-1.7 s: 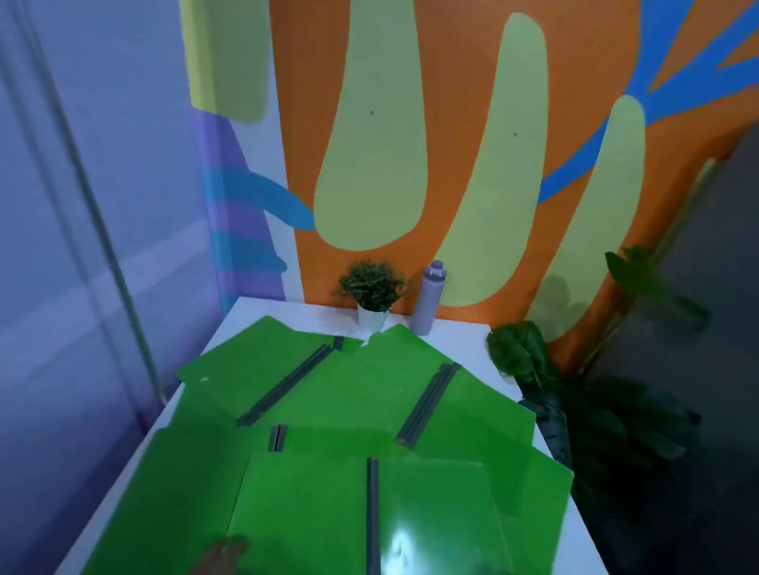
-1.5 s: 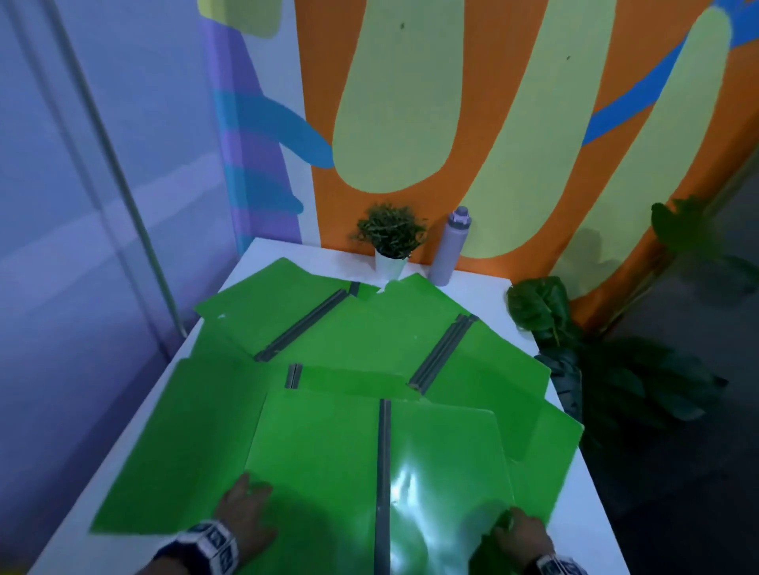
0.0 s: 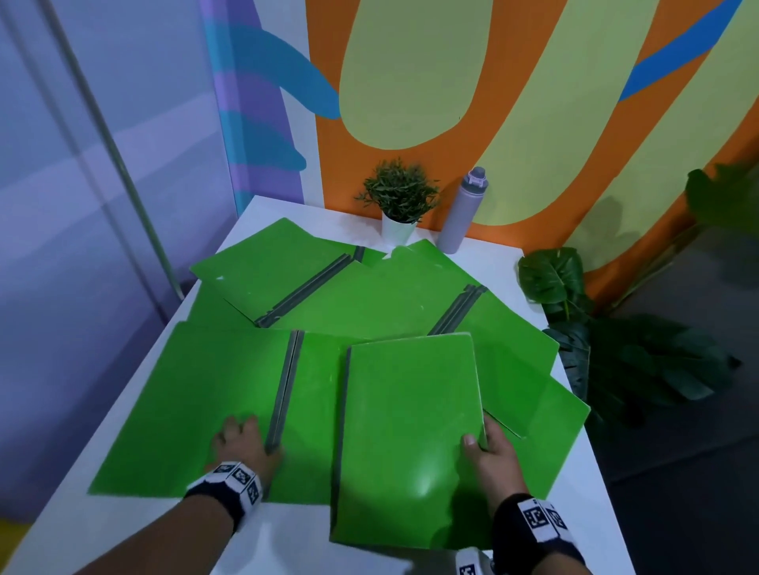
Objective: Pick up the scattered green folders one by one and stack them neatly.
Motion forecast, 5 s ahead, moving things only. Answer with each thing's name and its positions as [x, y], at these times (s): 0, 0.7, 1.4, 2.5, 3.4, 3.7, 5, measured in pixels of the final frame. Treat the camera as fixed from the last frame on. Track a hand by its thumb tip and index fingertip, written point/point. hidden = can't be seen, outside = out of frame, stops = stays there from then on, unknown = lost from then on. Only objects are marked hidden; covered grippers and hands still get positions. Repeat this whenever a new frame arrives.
green folder with grey spine: [409, 439] [439, 389] [349, 377] [334, 397] [331, 426] hidden hidden
green folder with grey spine: [282, 409] [311, 339] hidden hidden hidden hidden hidden
green folder with grey spine: [457, 315] [457, 315] [457, 315] [463, 372] [374, 350] [355, 383] [416, 449]
green folder with grey spine: [305, 290] [305, 290] [305, 290] [305, 290] [305, 290] [305, 290] [305, 389]
left hand: [284, 451]/[251, 418] [234, 396]/[268, 357] [291, 413]/[286, 381] [274, 428]/[267, 400] [314, 382]/[309, 386] [309, 426]/[302, 402] [255, 451]/[259, 436]
right hand: [464, 438]/[480, 411] [500, 411]/[507, 406] [434, 381]/[443, 361] [449, 442]/[458, 395] [393, 434]/[369, 405] [371, 446]/[362, 428] [470, 455]/[480, 439]

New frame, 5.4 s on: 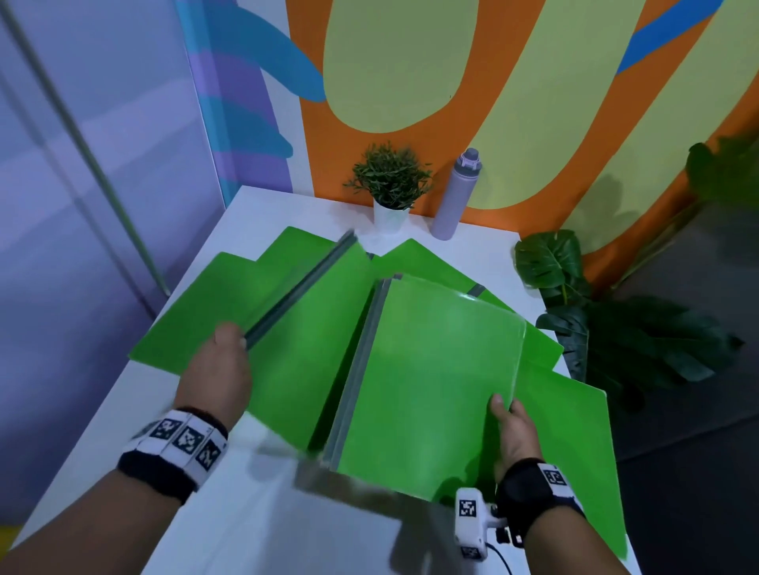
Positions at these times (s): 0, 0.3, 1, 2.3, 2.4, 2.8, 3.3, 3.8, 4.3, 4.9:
green folder with grey spine: [429, 385] [409, 372] [411, 432] [409, 434] [412, 426] [414, 433] hidden hidden hidden hidden
green folder with grey spine: [308, 332] [320, 309] hidden hidden hidden hidden hidden hidden hidden hidden
green folder with grey spine: [211, 306] [211, 306] [288, 342] [255, 387] [251, 375] [276, 283] [372, 440] [357, 404] [339, 378] [323, 440]
green folder with grey spine: [563, 433] [563, 433] [563, 433] [563, 433] [563, 433] [563, 433] [563, 433] [502, 417] [522, 390] [357, 364]
left hand: [239, 340]/[241, 349] [270, 356]/[274, 364] [276, 426]/[271, 390] [236, 429]/[219, 450] [230, 404]/[220, 421] [216, 319]/[213, 293] [284, 456]/[296, 434] [297, 403]/[286, 393] [276, 391]/[271, 390] [301, 370]/[282, 397]
right hand: [490, 396]/[508, 397] [473, 384]/[478, 393] [474, 433]/[487, 414] [472, 428]/[482, 405] [478, 425]/[490, 402] [475, 433]/[489, 412] [434, 431]/[458, 413] [444, 445]/[468, 405] [510, 456]/[496, 404] [385, 451]/[353, 416]

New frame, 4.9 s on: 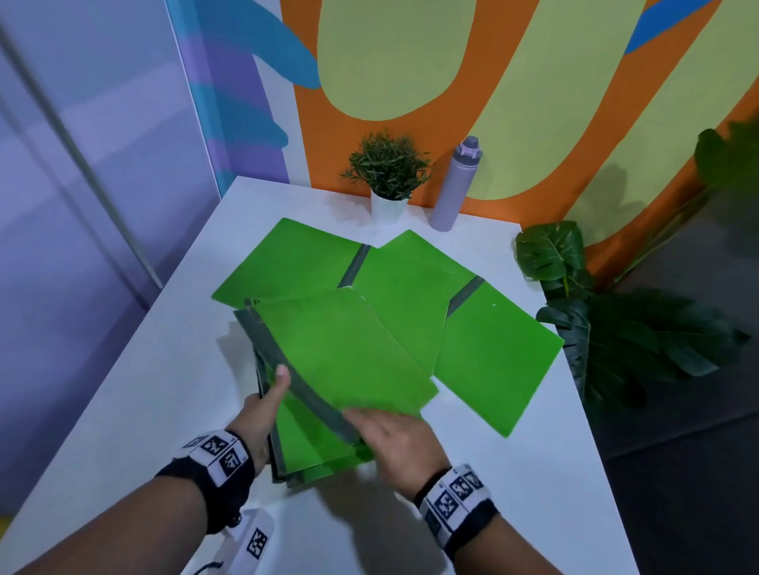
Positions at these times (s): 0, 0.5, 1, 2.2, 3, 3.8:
green folder with grey spine: [338, 362] [317, 378] [316, 352] [409, 429] [413, 419] hidden
green folder with grey spine: [347, 275] [347, 275] [347, 275] [241, 400] [281, 357] [346, 398]
green folder with grey spine: [457, 322] [447, 319] [452, 350] [502, 423] stops
left hand: [291, 365]/[274, 392] [262, 430]/[253, 405] [253, 405]/[246, 375] [250, 438]/[223, 423] [230, 356]/[228, 350] [302, 439]/[279, 408]
right hand: [377, 447]/[344, 412] [419, 386]/[416, 357] [437, 445]/[429, 428] [481, 440]/[497, 417] [484, 444]/[494, 415] [433, 418]/[434, 388]

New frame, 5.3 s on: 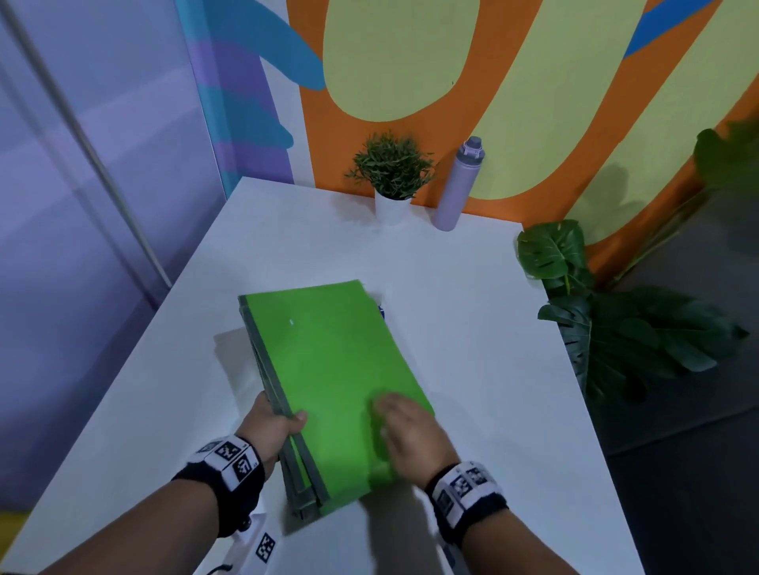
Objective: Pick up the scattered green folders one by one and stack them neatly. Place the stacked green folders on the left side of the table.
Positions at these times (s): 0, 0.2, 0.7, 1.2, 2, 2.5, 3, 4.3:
green folder with grey spine: [336, 385] [368, 361] [380, 369] [376, 380] [368, 370] [363, 362] [374, 284] [283, 241]
left hand: [307, 418]/[288, 403] [308, 400]/[303, 364] [322, 342]/[289, 290] [309, 315]/[282, 275] [331, 326]/[290, 299] [311, 330]/[295, 294] [291, 321]/[246, 336] [268, 280]/[269, 285]
right hand: [386, 430]/[371, 396] [435, 370]/[453, 338] [447, 344]/[467, 303] [463, 323]/[467, 294] [454, 330]/[462, 290] [444, 346]/[446, 324] [445, 320]/[440, 311] [377, 385]/[372, 388]

